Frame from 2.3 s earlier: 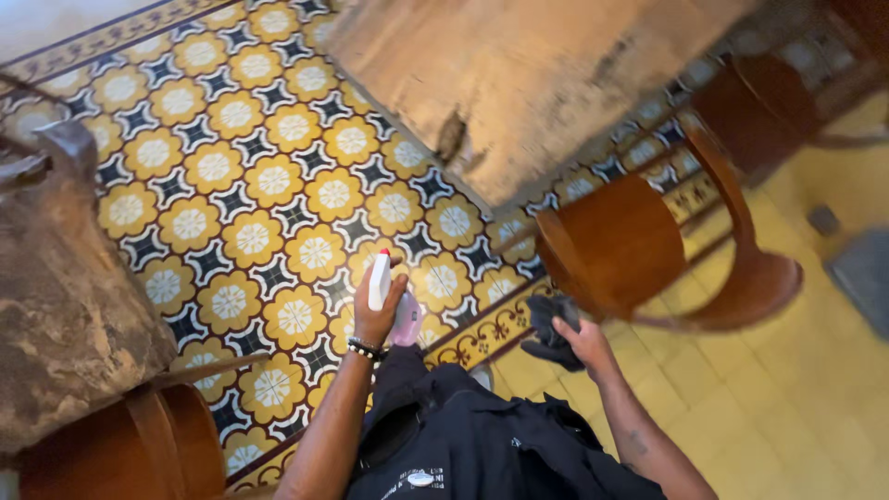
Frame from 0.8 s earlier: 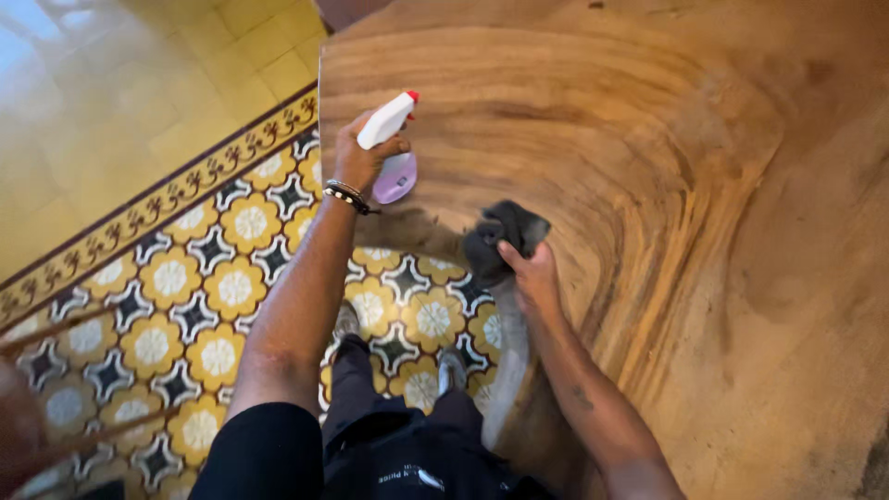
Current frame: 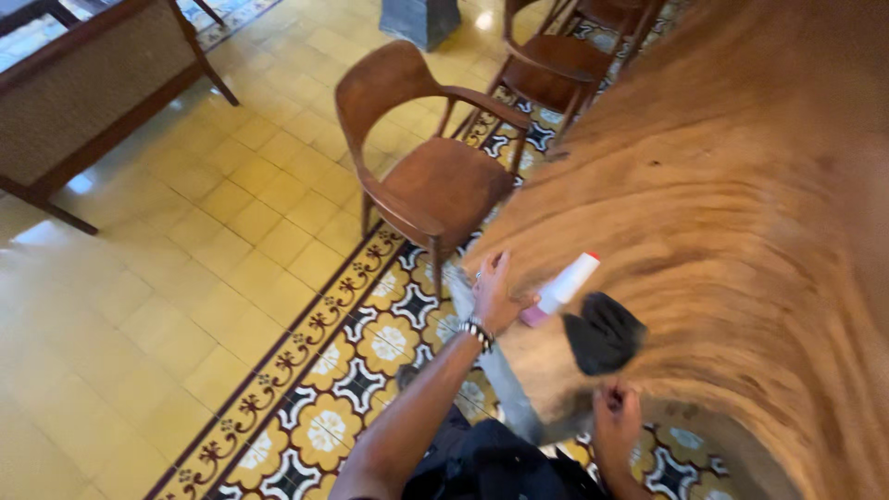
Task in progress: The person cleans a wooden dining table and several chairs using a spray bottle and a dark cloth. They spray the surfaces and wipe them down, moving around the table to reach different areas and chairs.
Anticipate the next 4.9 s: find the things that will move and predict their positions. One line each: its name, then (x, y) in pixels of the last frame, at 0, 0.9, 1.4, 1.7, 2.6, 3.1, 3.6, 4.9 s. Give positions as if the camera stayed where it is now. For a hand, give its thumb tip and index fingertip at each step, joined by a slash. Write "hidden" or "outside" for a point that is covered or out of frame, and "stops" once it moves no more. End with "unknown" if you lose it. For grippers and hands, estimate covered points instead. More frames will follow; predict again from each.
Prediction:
wooden armchair: (442, 183) (442, 183) (442, 183) (441, 201) (403, 196) (385, 221) stops
wooden armchair: (553, 69) (553, 69) (553, 69) (553, 69) (553, 69) (553, 69) (560, 62) (497, 34)
left hand: (542, 293)/(516, 246) (230, 131)/(263, 141) outside (353, 87)/(369, 87) (325, 49)/(332, 59) outside outside outside
right hand: (596, 391)/(605, 389) (330, 174)/(328, 167) (348, 109)/(367, 103) (367, 126)/(382, 132) (310, 69)/(317, 78) (421, 22)/(434, 25) (505, 2)/(519, 9) outside

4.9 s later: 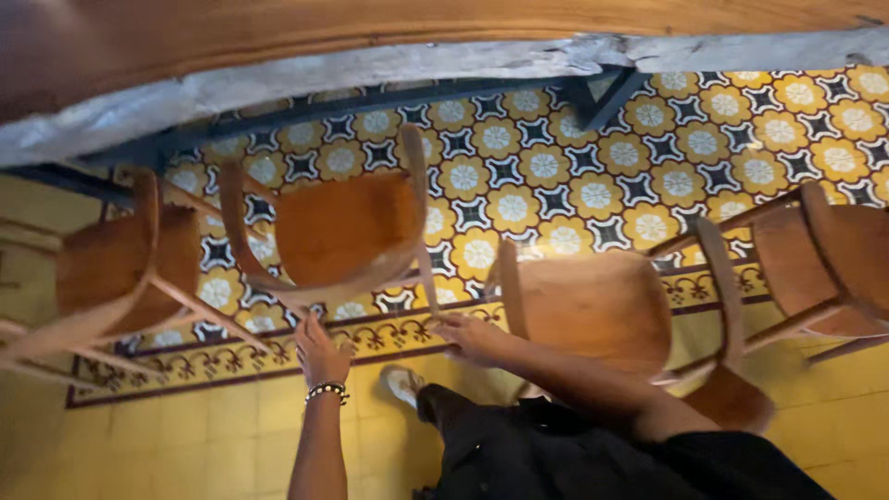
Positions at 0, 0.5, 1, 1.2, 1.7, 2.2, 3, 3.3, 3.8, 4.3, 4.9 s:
wooden armchair: (347, 229) (347, 234) (357, 304) (370, 334) (370, 334) (370, 334) (370, 334) (370, 334) hidden hidden hidden
wooden armchair: (125, 271) (125, 271) (125, 271) (125, 271) (125, 271) (128, 273) (157, 370) stops
left hand: (352, 341)/(308, 305) (310, 305)/(303, 285) (330, 407)/(329, 390) (242, 421)/(243, 412) (51, 454)/(47, 439) (14, 362)/(19, 352) outside outside outside outside outside
right hand: (446, 353)/(428, 327) (347, 301)/(348, 291) (365, 411)/(369, 391) (307, 408)/(319, 397) (91, 409)/(77, 385) (62, 362)/(71, 355) outside outside outside outside outside

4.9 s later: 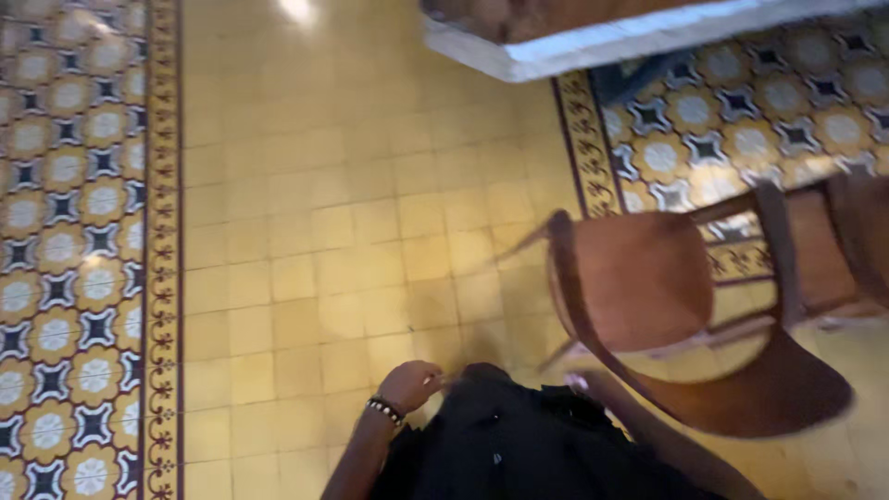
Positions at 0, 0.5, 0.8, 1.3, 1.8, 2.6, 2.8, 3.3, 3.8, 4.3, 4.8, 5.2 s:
left hand: (443, 382)/(438, 381) (280, 291)/(280, 297) (283, 262)/(286, 269) (220, 76)/(223, 82) outside outside outside outside outside outside outside outside
right hand: (562, 382)/(562, 372) (465, 261)/(471, 264) (364, 93)/(372, 93) (407, 107)/(413, 116) outside outside outside outside outside outside outside outside

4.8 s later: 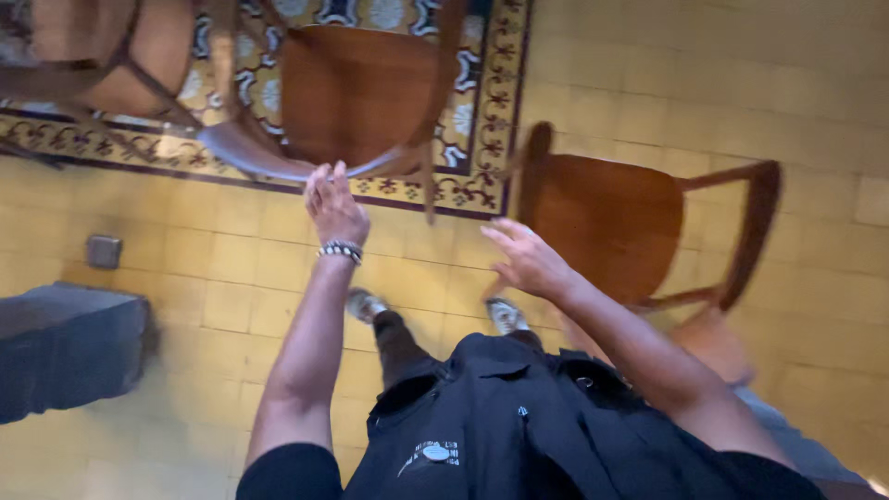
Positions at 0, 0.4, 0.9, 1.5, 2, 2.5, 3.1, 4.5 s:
wooden armchair: (358, 94) (362, 101) (369, 179) (430, 197) (430, 197) (430, 197) (430, 197) hidden
wooden armchair: (118, 49) (118, 49) (118, 49) (118, 49) (132, 56) (95, 144) (110, 147) (110, 147)
left hand: (351, 197)/(339, 157) (281, 162)/(287, 168) (284, 305)/(279, 302) outside outside outside outside outside
right hand: (495, 271)/(487, 230) (340, 181)/(337, 174) (306, 322)/(305, 294) (52, 184)/(15, 126) (7, 118)/(3, 115) outside outside outside

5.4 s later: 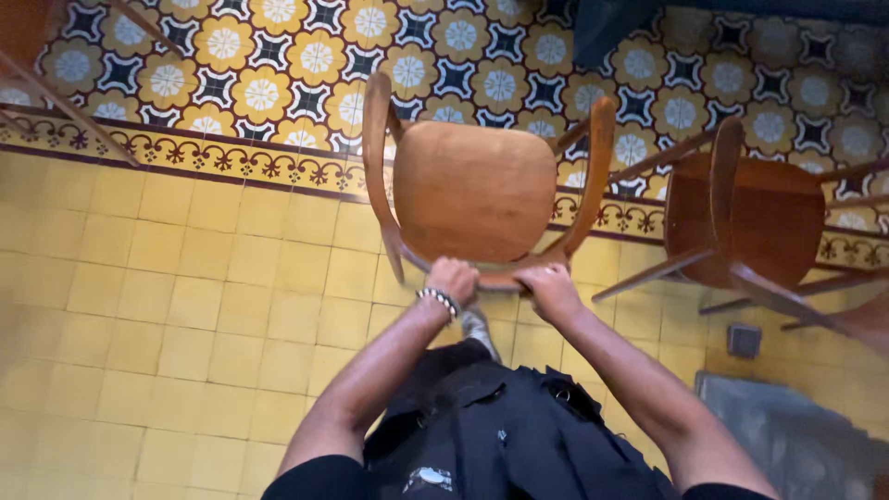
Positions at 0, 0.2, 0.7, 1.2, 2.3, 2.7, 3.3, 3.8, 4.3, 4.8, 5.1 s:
wooden armchair: (475, 192) (473, 223) (478, 221) (478, 221) hidden hidden hidden hidden hidden hidden hidden
left hand: (472, 280)/(468, 283) (476, 354)/(479, 319) (242, 263)/(246, 254) outside/(163, 1) outside outside outside outside outside outside outside
right hand: (523, 289)/(513, 276) (519, 340)/(521, 303) (347, 233)/(355, 229) (271, 93)/(288, 101) outside outside outside outside outside outside outside

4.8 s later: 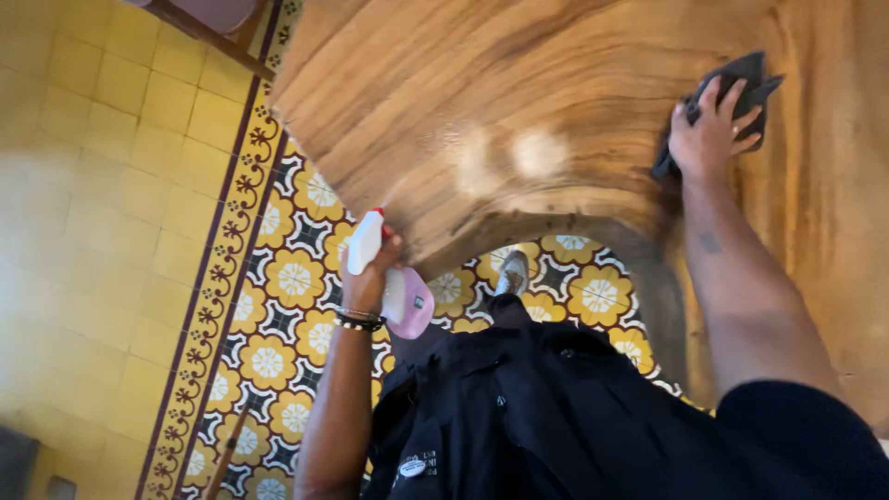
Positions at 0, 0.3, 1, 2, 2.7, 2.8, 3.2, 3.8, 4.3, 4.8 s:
spray bottle with pink liquid: (390, 278) (328, 267) (258, 161) outside outside outside outside outside outside outside
dark cloth: (722, 106) (387, 121) (467, 14) (348, 5) outside outside (447, 140) outside outside outside
left hand: (399, 240)/(392, 233) (332, 234)/(331, 221) (267, 131)/(270, 112) outside outside outside outside outside outside outside
right hand: (673, 106)/(713, 71) (398, 183)/(399, 171) (435, 50)/(450, 46) (315, 55)/(345, 23) outside outside (440, 141)/(461, 176) outside outside/(505, 5) (336, 33)/(334, 60)

